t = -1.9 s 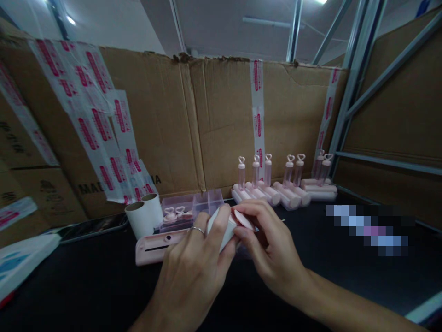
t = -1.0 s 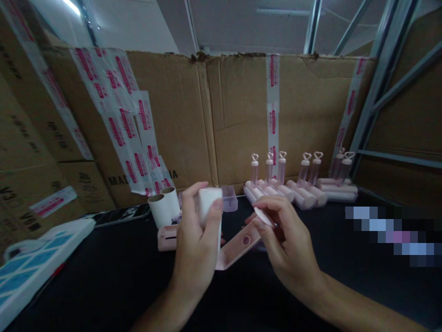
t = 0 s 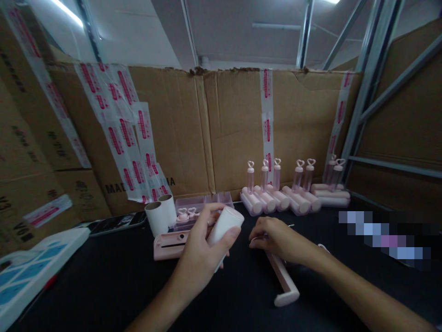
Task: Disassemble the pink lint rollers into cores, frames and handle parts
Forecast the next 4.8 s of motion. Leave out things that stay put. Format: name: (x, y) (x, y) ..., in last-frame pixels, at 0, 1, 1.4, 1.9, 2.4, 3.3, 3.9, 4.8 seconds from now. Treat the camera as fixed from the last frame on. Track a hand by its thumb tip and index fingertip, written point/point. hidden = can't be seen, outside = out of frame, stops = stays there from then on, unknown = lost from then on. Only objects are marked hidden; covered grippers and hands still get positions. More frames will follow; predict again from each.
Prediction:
white lint roll core: (225, 228) (227, 235) (230, 237) (227, 232) (189, 214) (197, 206) (202, 202) (221, 219)
round pink end cap: (233, 211) (243, 225) (244, 228) (241, 221) (246, 208) (191, 208) hidden hidden
round pink end cap: hidden hidden hidden hidden hidden hidden (230, 201) (239, 213)
left hand: (237, 227)/(227, 213) (238, 241)/(240, 215) (238, 244)/(241, 219) (236, 237)/(239, 217) (195, 197)/(193, 192) unknown
right hand: (251, 243)/(249, 242) (251, 235)/(244, 225) (253, 241)/(232, 218) (244, 234)/(232, 216) (247, 204)/(243, 211) (186, 209)/(189, 203) (233, 208)/(224, 192) (244, 224)/(232, 202)

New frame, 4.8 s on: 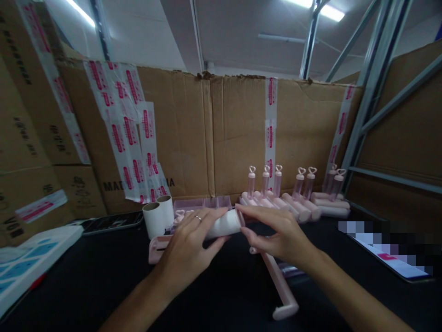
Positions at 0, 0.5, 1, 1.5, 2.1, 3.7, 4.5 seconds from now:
white lint roll core: (221, 224) (222, 226) (221, 224) (220, 224) (146, 195) (142, 233) (138, 234)
pink roller frame with handle: (276, 279) (276, 279) (276, 279) (276, 279) (276, 279) (277, 278) (254, 266)
round pink end cap: (240, 219) (238, 224) (240, 216) (238, 216) (193, 210) hidden hidden
left hand: (225, 236)/(231, 215) (219, 235)/(233, 216) (220, 235)/(228, 213) (217, 234)/(225, 211) (152, 190)/(144, 181) (149, 206)/(132, 190) (263, 284)/(258, 237)
right hand: (245, 230)/(234, 207) (245, 237)/(227, 215) (246, 225)/(232, 204) (237, 215)/(231, 205) (190, 210)/(193, 204) (292, 282)/(278, 268) (260, 281)/(252, 266)

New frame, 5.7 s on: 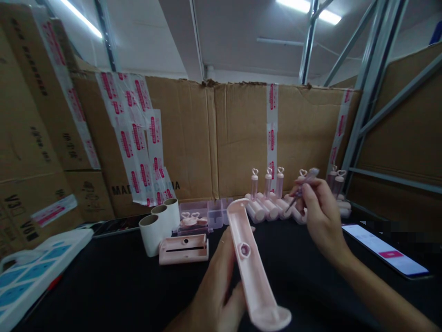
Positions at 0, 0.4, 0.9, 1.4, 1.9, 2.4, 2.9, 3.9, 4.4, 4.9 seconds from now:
pink roller frame with handle: (250, 261) (253, 255) (250, 266) (254, 271) (254, 273) (255, 274) (256, 272) (258, 287) (255, 280) (254, 281)
clear-handled screwdriver: (303, 188) (303, 189) (323, 229) (316, 233) (310, 233) (296, 225) (294, 223) (283, 225) stops
left hand: (252, 270)/(252, 235) (247, 263)/(254, 249) (260, 270)/(256, 264) (274, 278)/(268, 276) (271, 281)/(267, 278) (267, 280)/(264, 273) (265, 279)/(265, 273) (275, 297)/(261, 287) (272, 290)/(260, 280) (272, 293)/(257, 290)
right hand: (302, 187)/(296, 185) (311, 177)/(300, 188) (313, 218)/(312, 230) (306, 213)/(308, 236) (302, 214)/(303, 234) (289, 204)/(289, 223) (291, 201)/(289, 220) (273, 206)/(274, 227) (276, 201)/(276, 223) (274, 204)/(276, 225)

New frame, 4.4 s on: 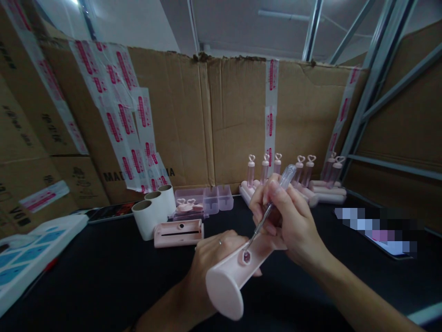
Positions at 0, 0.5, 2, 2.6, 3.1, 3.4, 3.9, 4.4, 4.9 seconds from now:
pink roller frame with handle: (244, 261) (243, 262) (236, 276) (236, 274) (244, 257) (251, 257) stops
clear-handled screwdriver: (272, 204) (273, 205) (318, 243) (315, 240) (325, 262) (330, 273) (320, 277) stops
left hand: (261, 270)/(250, 261) (261, 272)/(248, 270) (255, 303)/(246, 261) (255, 305)/(248, 262) (255, 269)/(260, 265) (260, 267)/(271, 245) (264, 268)/(275, 246) (263, 269)/(276, 246) (261, 266)/(275, 247)
right hand: (268, 183)/(267, 205) (265, 186)/(267, 208) (311, 231)/(300, 243) (311, 235)/(297, 242) unknown

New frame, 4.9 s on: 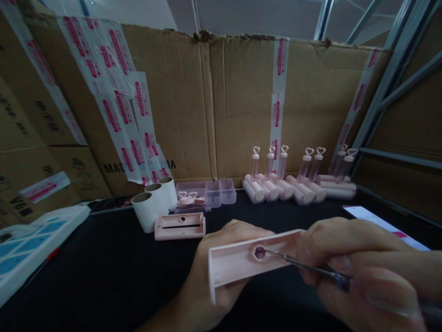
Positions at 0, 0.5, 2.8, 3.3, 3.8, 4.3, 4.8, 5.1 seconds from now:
pink roller frame with handle: (256, 255) (257, 256) hidden hidden (250, 250) (236, 235) (239, 223) (241, 225)
clear-handled screwdriver: (345, 281) (344, 278) (314, 196) (342, 258) (352, 238) (351, 220) stops
right hand: (308, 276)/(324, 280) (325, 277)/(326, 278) (320, 180)/(309, 204) unknown

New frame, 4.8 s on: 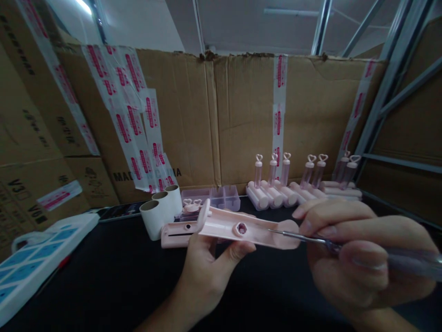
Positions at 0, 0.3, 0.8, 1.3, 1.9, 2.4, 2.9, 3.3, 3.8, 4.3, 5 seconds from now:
pink roller frame with handle: (245, 231) (247, 232) (256, 244) (260, 260) (256, 262) (255, 262) (255, 248) (242, 240) (241, 243) (243, 244) (248, 251)
clear-handled screwdriver: (350, 228) (351, 227) (352, 225) (345, 251) (338, 226) (335, 223) (345, 224) (351, 221) (347, 234) (340, 246) (335, 232)
left hand: (251, 241)/(247, 235) (254, 245)/(250, 237) (260, 259)/(248, 235) (251, 263)/(263, 234) (258, 273)/(260, 236) (257, 269)/(258, 222) (270, 283)/(254, 243) (253, 243)/(249, 233) (253, 247)/(249, 237) (254, 249)/(253, 239) (259, 255)/(264, 252)

